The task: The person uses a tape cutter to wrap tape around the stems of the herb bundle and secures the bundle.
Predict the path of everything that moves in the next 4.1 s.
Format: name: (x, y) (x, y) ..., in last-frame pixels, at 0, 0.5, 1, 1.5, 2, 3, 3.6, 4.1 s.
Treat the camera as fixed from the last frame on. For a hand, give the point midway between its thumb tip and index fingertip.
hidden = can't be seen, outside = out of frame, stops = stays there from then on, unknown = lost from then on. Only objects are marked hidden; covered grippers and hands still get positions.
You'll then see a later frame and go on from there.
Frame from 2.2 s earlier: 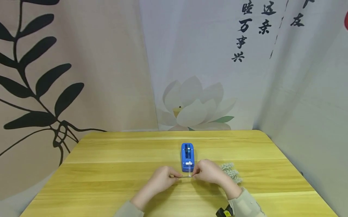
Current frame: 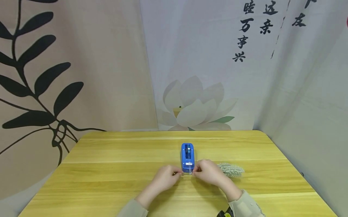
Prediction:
left hand: (179, 175) (180, 173) (179, 173) (179, 173) (179, 173) (178, 173) (179, 174) (177, 163)

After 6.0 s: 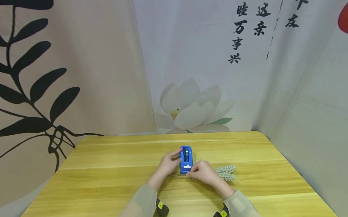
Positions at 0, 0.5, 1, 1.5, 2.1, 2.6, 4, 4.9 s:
left hand: (179, 153) (179, 153) (178, 154) (179, 171) stops

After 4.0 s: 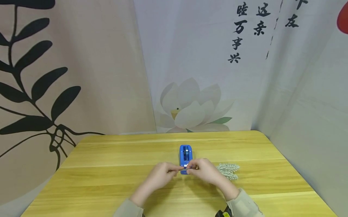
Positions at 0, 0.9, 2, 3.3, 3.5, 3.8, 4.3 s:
pale green herb bundle: (226, 171) (226, 173) (229, 170) (229, 177) stops
left hand: (178, 170) (177, 169) (176, 173) (168, 186) stops
right hand: (184, 171) (185, 169) (191, 173) (192, 183) stops

